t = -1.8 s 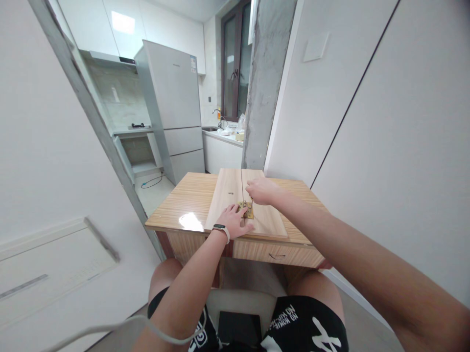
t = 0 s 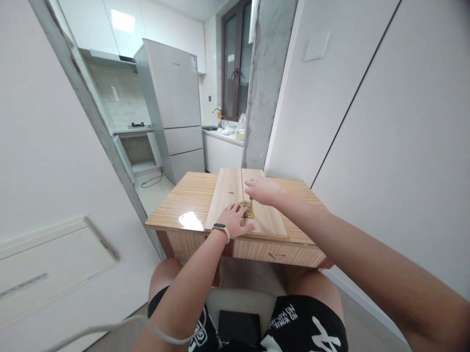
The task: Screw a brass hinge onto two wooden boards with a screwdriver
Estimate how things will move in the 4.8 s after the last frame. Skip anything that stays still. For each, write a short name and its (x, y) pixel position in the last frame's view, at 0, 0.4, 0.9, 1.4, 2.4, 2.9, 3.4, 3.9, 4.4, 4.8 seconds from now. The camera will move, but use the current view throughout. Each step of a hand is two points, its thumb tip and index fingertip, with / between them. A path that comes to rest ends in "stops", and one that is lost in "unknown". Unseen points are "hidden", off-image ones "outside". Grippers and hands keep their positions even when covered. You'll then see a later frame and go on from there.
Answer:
yellow and red handled screwdriver: (252, 198) (252, 199) (254, 197) (254, 197) (254, 199) (252, 199) (252, 193) (276, 208) stops
left hand: (254, 226)/(248, 208) (254, 226)/(248, 208) (254, 226)/(248, 208) (254, 226)/(248, 208) (255, 226)/(248, 207) (254, 226)/(248, 208) (254, 226)/(248, 208) (247, 211)/(242, 199) (228, 197)/(232, 189) (228, 197)/(235, 190)
right hand: (251, 194)/(252, 196) (253, 194)/(253, 194) (256, 195)/(253, 194) (254, 195)/(255, 193) (251, 195)/(252, 191) (250, 194)/(249, 190) (252, 190)/(252, 186) (276, 204)/(277, 202) stops

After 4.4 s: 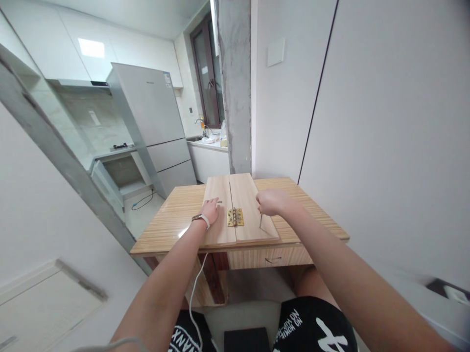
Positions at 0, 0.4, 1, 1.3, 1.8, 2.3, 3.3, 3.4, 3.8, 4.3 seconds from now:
yellow and red handled screwdriver: (262, 213) (263, 213) (262, 214) (262, 215) (261, 215) (261, 216) (236, 202) (235, 201) (231, 203) (228, 205)
small dark screw: (220, 202) (220, 206) (219, 212) (222, 212) (229, 217) stops
left hand: (216, 208)/(219, 199) (216, 208)/(222, 199) (216, 213)/(220, 210) (219, 212)/(223, 212) (226, 221)/(229, 221) stops
right hand: (261, 209)/(262, 206) (262, 209)/(262, 206) (260, 211)/(260, 207) (260, 211)/(261, 207) (259, 211)/(260, 208) (259, 211)/(260, 208) (238, 203)/(236, 202) (236, 203)/(234, 202) (233, 204)/(231, 204) (234, 203)/(227, 206)

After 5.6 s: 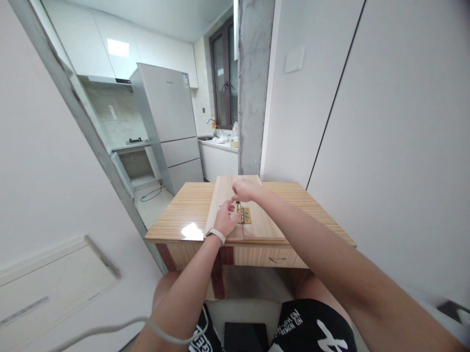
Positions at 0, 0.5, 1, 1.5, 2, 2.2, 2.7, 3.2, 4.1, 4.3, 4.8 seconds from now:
yellow and red handled screwdriver: (238, 201) (238, 193) stops
left hand: (240, 212)/(235, 201) (239, 198)/(240, 182) (237, 197)/(240, 184) (241, 196)/(242, 186) (240, 195)/(244, 186) (243, 195)/(243, 186) (238, 193)/(242, 185) stops
right hand: (233, 200)/(237, 196) (236, 193)/(239, 186) (250, 217)/(248, 212) stops

